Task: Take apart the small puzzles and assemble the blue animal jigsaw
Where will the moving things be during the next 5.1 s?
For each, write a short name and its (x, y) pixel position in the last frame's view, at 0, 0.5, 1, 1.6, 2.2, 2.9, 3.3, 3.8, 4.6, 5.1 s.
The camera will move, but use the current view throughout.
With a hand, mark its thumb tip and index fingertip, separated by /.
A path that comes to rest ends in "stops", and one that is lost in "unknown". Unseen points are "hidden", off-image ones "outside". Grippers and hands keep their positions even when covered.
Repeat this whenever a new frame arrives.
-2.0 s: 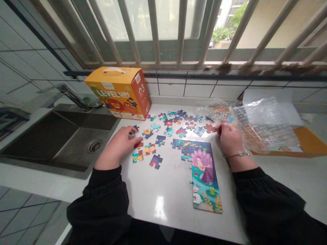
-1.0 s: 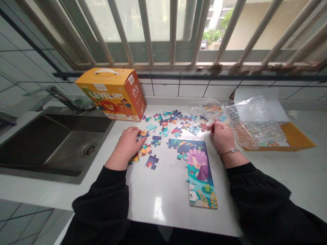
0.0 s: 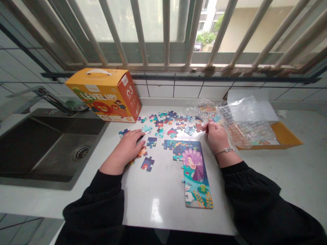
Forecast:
dark blue corner puzzle piece: (173, 114) (173, 114) (173, 114) (173, 114) (173, 114) (171, 110) (170, 109) (173, 109) (184, 129) (179, 136)
left hand: (144, 141)/(145, 135) (144, 142)/(145, 135) (144, 142)/(146, 135) (144, 140)/(146, 135) (167, 125)/(166, 125) (172, 117)/(171, 113) (172, 116)/(171, 112) (172, 117)/(173, 113) (184, 133)/(188, 124) (182, 137)/(183, 126)
right hand: (209, 119)/(203, 130) (209, 119)/(203, 130) (209, 120)/(203, 130) (209, 120)/(203, 130) (209, 120)/(203, 130) (209, 118)/(202, 129) (209, 118)/(202, 129) (208, 118)/(202, 129) (199, 124)/(195, 127) (187, 140)/(187, 135)

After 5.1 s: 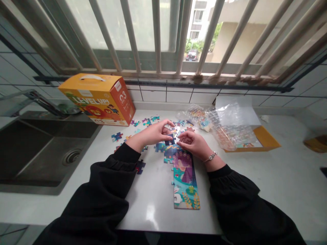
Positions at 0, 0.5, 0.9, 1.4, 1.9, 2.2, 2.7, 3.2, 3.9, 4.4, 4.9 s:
dark blue corner puzzle piece: (170, 140) (166, 159) (173, 147) (170, 147) (167, 152) (170, 151) (169, 148) (168, 149) (136, 142) (140, 146) (142, 145)
blue edge puzzle piece with teal marking: (144, 145) (144, 145) (144, 145) (146, 148) (159, 149) (162, 146) (159, 147) (159, 147) (145, 142) (149, 147) (150, 146)
left hand: (172, 140)/(174, 130) (165, 156)/(162, 144) (143, 153)/(145, 142) (144, 149)/(143, 146) (168, 153)/(164, 148) (168, 149)/(165, 145) (162, 146)/(160, 142) (169, 153)/(166, 147) (145, 145)/(140, 139) (148, 150)/(147, 144) (148, 147)/(147, 144)
right hand: (177, 143)/(178, 139) (169, 165)/(166, 155) (176, 154)/(174, 144) (174, 153)/(173, 144) (169, 160)/(168, 148) (170, 159)/(168, 148) (172, 155)/(168, 142) (169, 158)/(166, 146) (172, 152)/(171, 150) stops

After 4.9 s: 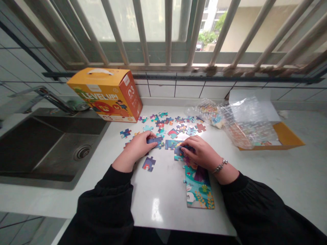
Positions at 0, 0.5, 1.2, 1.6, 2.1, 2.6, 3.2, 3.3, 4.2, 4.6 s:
left hand: (156, 144)/(156, 140) (153, 152)/(153, 139) (155, 148)/(154, 140) (153, 148)/(156, 143) (154, 148)/(158, 144) (154, 148)/(158, 144) (154, 148)/(158, 144) (154, 149)/(158, 144) (116, 135)/(122, 133) (116, 136)/(121, 136)

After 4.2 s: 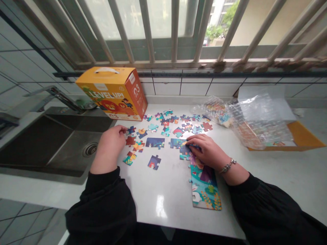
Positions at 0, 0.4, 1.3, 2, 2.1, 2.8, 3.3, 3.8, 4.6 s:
blue puzzle piece with yellow patch: (142, 133) (142, 133) (151, 134) (166, 142) stops
left hand: (122, 133)/(127, 131) (122, 134)/(127, 133) (153, 134)/(145, 132) (165, 139)/(163, 140) (165, 139)/(164, 140) (156, 147)/(158, 140) (158, 150)/(158, 139) (167, 149)/(170, 138) (168, 149)/(169, 143)

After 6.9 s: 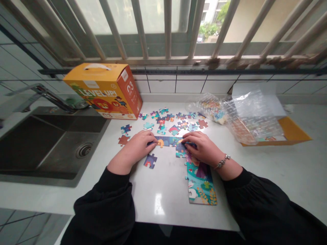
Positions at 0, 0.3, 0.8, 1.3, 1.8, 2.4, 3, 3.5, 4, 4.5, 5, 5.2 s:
orange and teal puzzle piece: (130, 147) (130, 147) (130, 147) (130, 149) (130, 149) (146, 154) (149, 160) (152, 162) (176, 158) (179, 157) (189, 144) (201, 135)
purple puzzle piece with red patch: (150, 161) (150, 161) (150, 161) (150, 161) (150, 161) (150, 161) (151, 165) (154, 166) (179, 159) (179, 162) (191, 147) hidden
left hand: (156, 144)/(158, 146) (131, 133)/(137, 132) (136, 148)/(130, 143) (135, 153)/(127, 146) (135, 154)/(127, 148) (149, 155)/(146, 155) (153, 169)/(155, 160) (155, 165)/(156, 161) (180, 160)/(179, 156) (180, 155)/(182, 144) (184, 166)/(180, 137) (164, 144)/(164, 138)
right hand: (186, 145)/(182, 144) (186, 145)/(182, 145) (187, 144)/(183, 144) (187, 143)/(184, 144) (187, 143)/(184, 143) (187, 143)/(184, 143) (187, 143)/(184, 143) (187, 143)/(183, 143) (173, 165)/(174, 147) (177, 153)/(179, 149) (189, 136)/(191, 139) (202, 125)/(203, 131)

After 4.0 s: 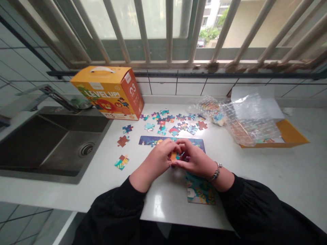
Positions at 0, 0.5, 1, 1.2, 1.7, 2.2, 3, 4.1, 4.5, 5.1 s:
dark blue corner puzzle piece: (144, 140) (144, 140) (144, 140) (144, 140) (144, 140) hidden hidden (158, 145) stops
blue edge puzzle piece with teal marking: (152, 141) (152, 141) (152, 141) hidden hidden hidden hidden (167, 146) stops
blue puzzle piece with yellow patch: (160, 140) (160, 140) (160, 140) (160, 140) (160, 140) (160, 140) (160, 140) (176, 147) stops
orange and teal puzzle piece: (175, 157) (178, 156) (188, 143) (200, 136) (205, 145) (217, 140) stops
purple puzzle piece with red patch: (178, 159) (179, 161) (191, 147) hidden hidden hidden (213, 151) (235, 148) (183, 145) (158, 154)
partly assembled blue peacock jigsaw: (198, 180) (198, 180) (198, 180) (198, 180) (198, 180) (198, 180) (198, 180) (219, 175) (212, 177) (212, 177)
left hand: (180, 160)/(178, 156) (180, 155)/(181, 144) (183, 166)/(179, 138) (164, 144)/(164, 138) (164, 136)/(165, 133) (155, 130)/(155, 126) (161, 138)/(161, 133) (214, 182)/(217, 158) (182, 150)/(176, 148) (160, 154)/(156, 149)
right hand: (173, 164)/(174, 147) (177, 152)/(178, 149) (188, 137)/(190, 140) (201, 126)/(203, 132) (198, 132)/(211, 142) (208, 125)/(208, 137) (214, 156)/(211, 147) (233, 151)/(236, 144) (182, 149)/(183, 145) (190, 138)/(190, 141)

